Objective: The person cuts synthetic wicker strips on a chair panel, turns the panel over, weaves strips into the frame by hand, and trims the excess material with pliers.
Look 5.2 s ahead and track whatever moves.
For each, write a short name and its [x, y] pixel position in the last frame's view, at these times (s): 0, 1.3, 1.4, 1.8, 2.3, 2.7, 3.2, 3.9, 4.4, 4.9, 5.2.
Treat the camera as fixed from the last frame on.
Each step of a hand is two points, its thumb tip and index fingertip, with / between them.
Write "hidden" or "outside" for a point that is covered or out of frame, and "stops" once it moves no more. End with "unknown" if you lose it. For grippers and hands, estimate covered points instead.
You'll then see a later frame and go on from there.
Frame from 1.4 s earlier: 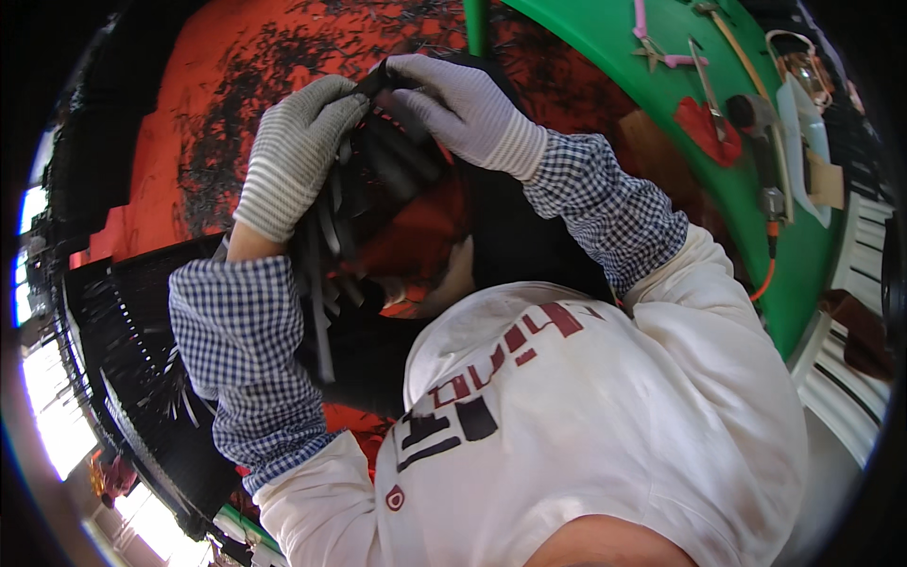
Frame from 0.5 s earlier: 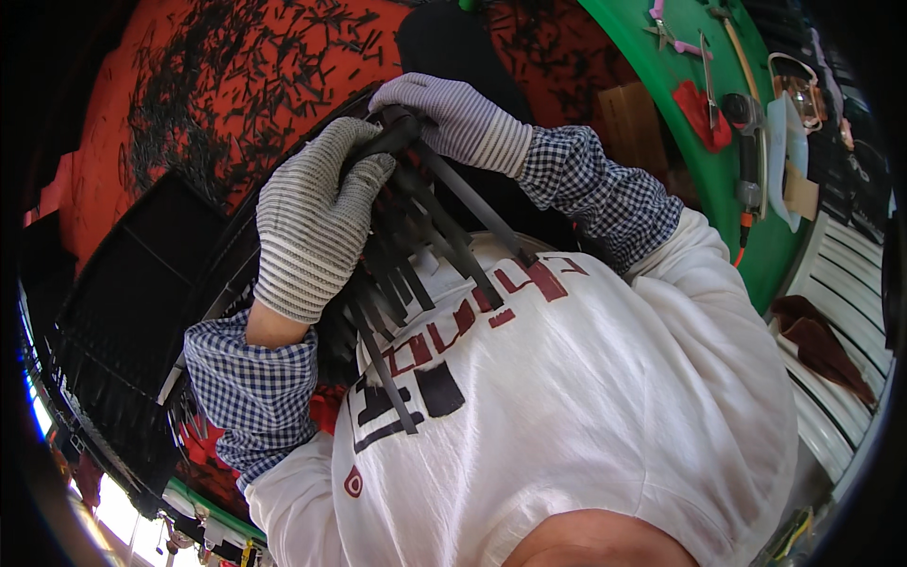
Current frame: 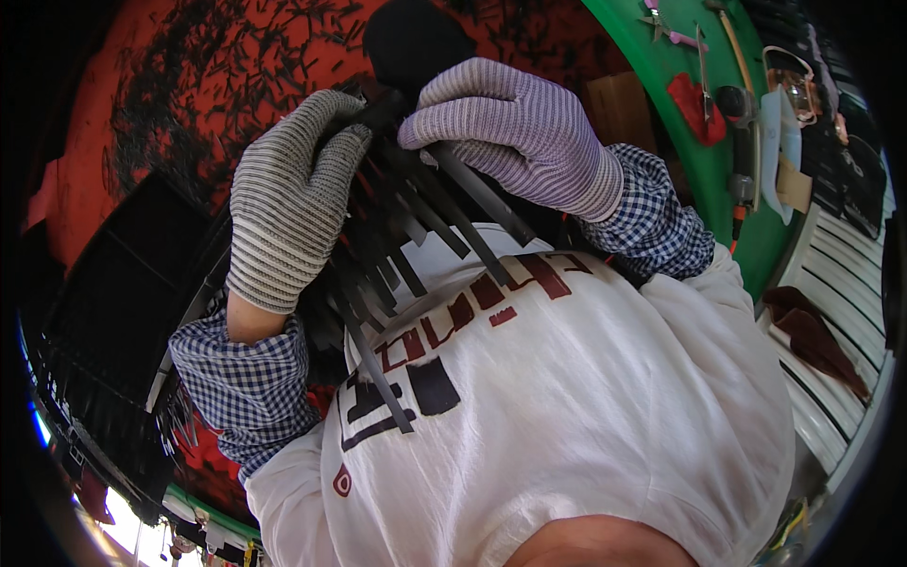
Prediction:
black woven wicker chair panel: [213, 269] [213, 248] [214, 249] [218, 250] [222, 242] [225, 244] [225, 248] [229, 245] [225, 218] [177, 251] [177, 244]
right hand: [437, 148]/[407, 134] [423, 114]/[422, 147] [414, 126]/[418, 156] [414, 119]/[433, 158] [425, 110]/[441, 142] [413, 107]/[405, 128] [399, 86]/[397, 83] outside/[326, 12] [391, 88]/[389, 49] [309, 111]/[320, 69] [299, 111]/[320, 63]

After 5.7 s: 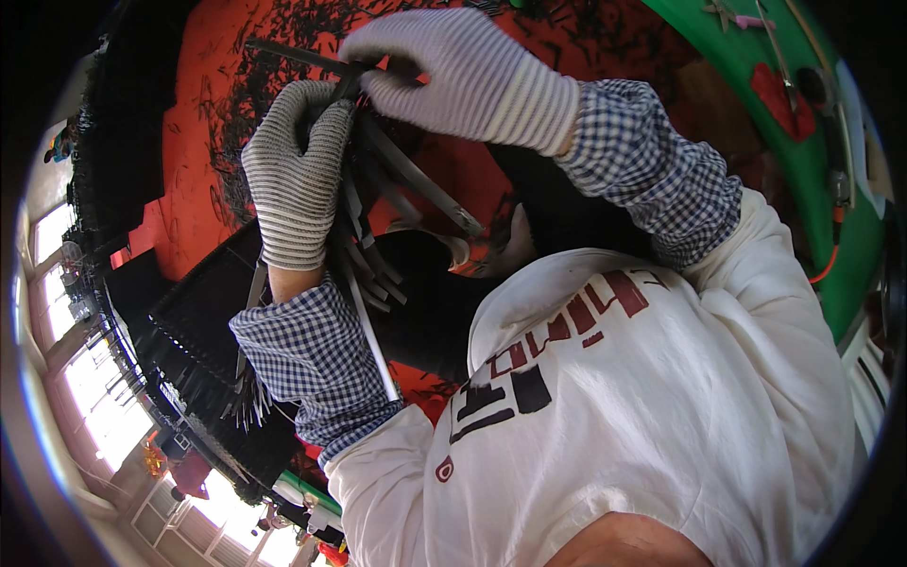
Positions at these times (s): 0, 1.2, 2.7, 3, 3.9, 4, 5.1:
black woven wicker chair panel: [244, 272] [249, 262] [337, 202] [337, 199] [336, 190] [335, 191] [346, 191]
left hand: [341, 105]/[338, 92] [338, 84]/[330, 68] [344, 72]/[322, 64] [348, 65]/[330, 58] [347, 57]/[353, 50] stops
right hand: [363, 87]/[352, 53] outside/[352, 21] [398, 53]/[394, 83] [384, 75]/[389, 82] [393, 73]/[407, 83] [389, 73]/[402, 84] [402, 63]/[404, 65]

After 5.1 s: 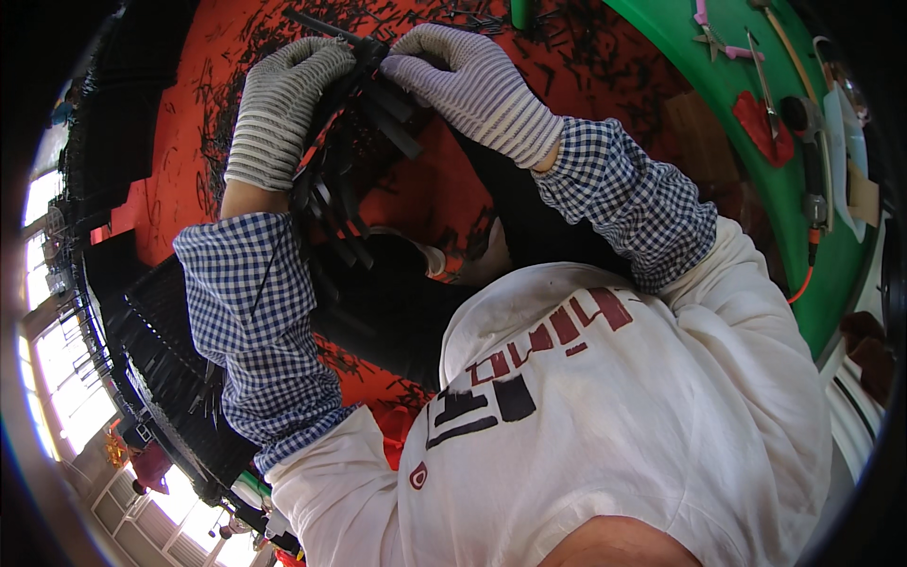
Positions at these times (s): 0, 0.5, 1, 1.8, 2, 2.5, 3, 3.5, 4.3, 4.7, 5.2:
black woven wicker chair panel: [317, 191] [331, 191] [314, 202] [296, 216] [299, 208] [262, 221] [272, 228] [285, 221] [266, 220] [278, 217] [256, 212]
left hand: [341, 51]/[346, 50] [366, 63]/[351, 50] [348, 62]/[338, 52] [331, 65]/[316, 55] [328, 56]/[317, 49] [298, 77]/[304, 62] [304, 58]/[293, 45] [315, 53]/[302, 46] [317, 48]/[318, 40] [316, 73]/[328, 48] [295, 67]/[316, 35]
right hand: [389, 65]/[391, 67] [398, 75]/[401, 73] [381, 83]/[397, 85] [358, 82]/[374, 77] [365, 79]/[382, 77] [342, 88]/[359, 89] [337, 71]/[354, 70] [354, 71]/[372, 70] [346, 63]/[368, 65] [360, 62]/[387, 58] [333, 44]/[372, 37]

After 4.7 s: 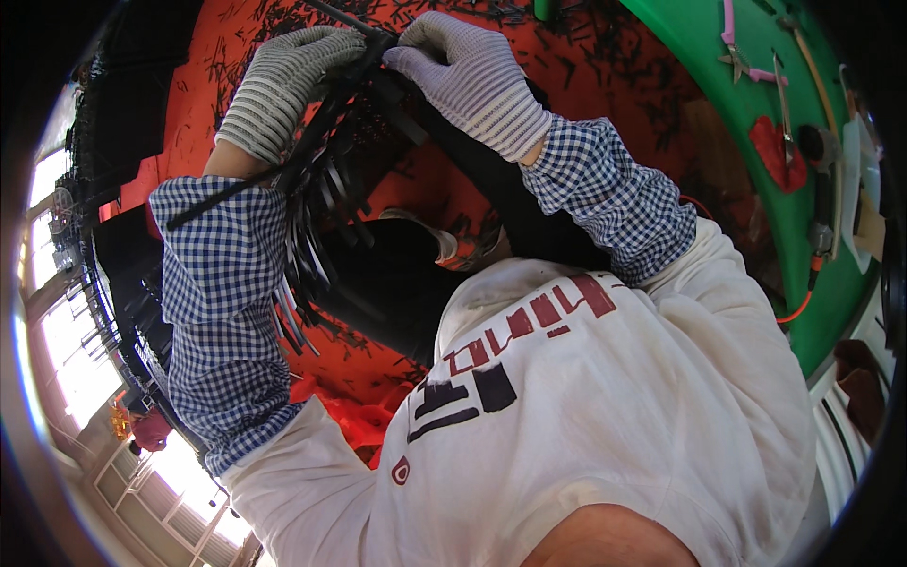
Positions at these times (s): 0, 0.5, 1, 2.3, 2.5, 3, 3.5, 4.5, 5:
black woven wicker chair panel: [312, 184] [297, 180] [298, 178] [310, 190] [312, 188] [319, 183] [312, 190] [325, 228] [327, 222]
left hand: [346, 65]/[355, 42] [328, 61]/[346, 33] [328, 59]/[347, 32] [338, 57]/[360, 39] [337, 56]/[361, 36] [348, 57]/[366, 30] [346, 48]/[358, 36] [354, 57]/[347, 48] [359, 79]/[347, 63]
right hand: [385, 60]/[407, 56] [365, 49]/[396, 43] [370, 44]/[390, 41] [386, 58]/[397, 47] [387, 54]/[398, 47] [383, 46]/[404, 39] [391, 70]/[414, 64] outside [395, 74]/[375, 53]

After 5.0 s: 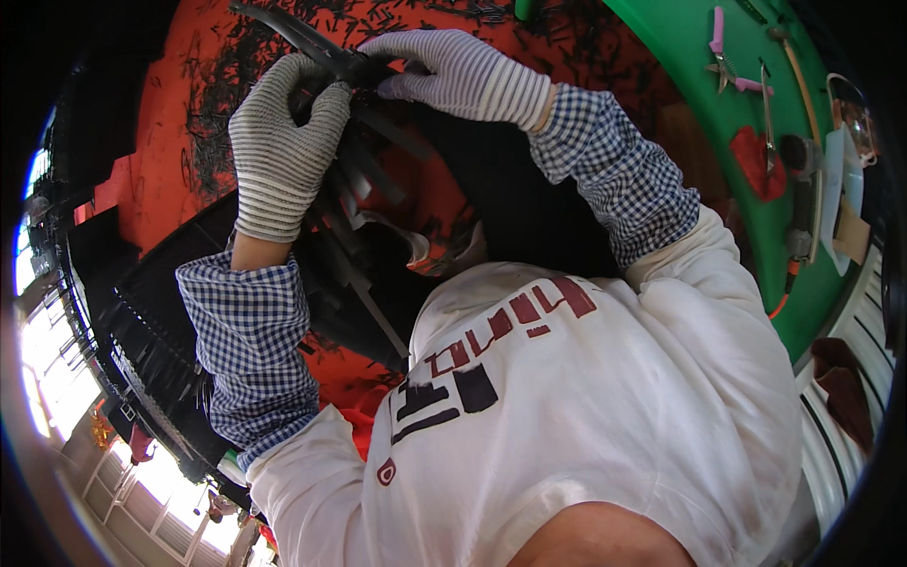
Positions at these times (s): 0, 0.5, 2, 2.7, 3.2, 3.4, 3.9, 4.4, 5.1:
black woven wicker chair panel: [309, 234] [197, 269] [267, 315] [243, 302] [232, 309] [234, 306] [238, 303] [242, 309] [278, 268]
left hand: [343, 90]/[331, 72] [314, 152]/[317, 120] [398, 196]/[373, 171] [411, 201]/[384, 196] [432, 184]/[404, 177] [436, 185]/[406, 174] [432, 185]/[402, 173] [388, 201]/[370, 188] [321, 287]/[306, 289]
right hand: [378, 83]/[358, 60] [382, 147]/[367, 111] [342, 162]/[351, 162] [379, 151]/[406, 145] [396, 130]/[415, 147] [407, 142]/[402, 138] [388, 139]/[393, 135] [438, 102]/[452, 111] [429, 108]/[434, 124]

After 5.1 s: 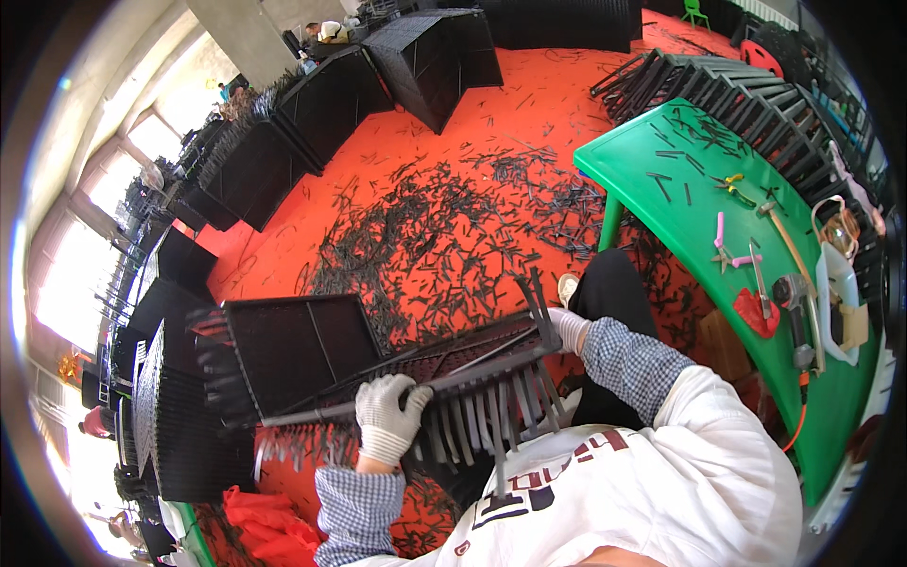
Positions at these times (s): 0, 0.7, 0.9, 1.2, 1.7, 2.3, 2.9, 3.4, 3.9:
black woven wicker chair panel: [383, 376] [486, 302] [498, 302] [495, 315] [490, 314] [525, 316] [559, 334] [540, 340] [519, 347]
left hand: [429, 391]/[412, 391] [560, 424]/[538, 410] [560, 430]/[544, 416] [572, 422]/[565, 404] [563, 429]/[556, 411] [665, 427]/[669, 397] [664, 426]/[673, 407] [660, 415]/[667, 388] [642, 410]/[652, 385]
right hand: [529, 310]/[529, 323] [646, 246]/[645, 229] [658, 265]/[656, 264] [666, 250]/[667, 255] [665, 269]/[668, 266] [671, 278]/[682, 273] [706, 407]/[702, 392] [693, 396]/[692, 387] [684, 384]/[678, 381]

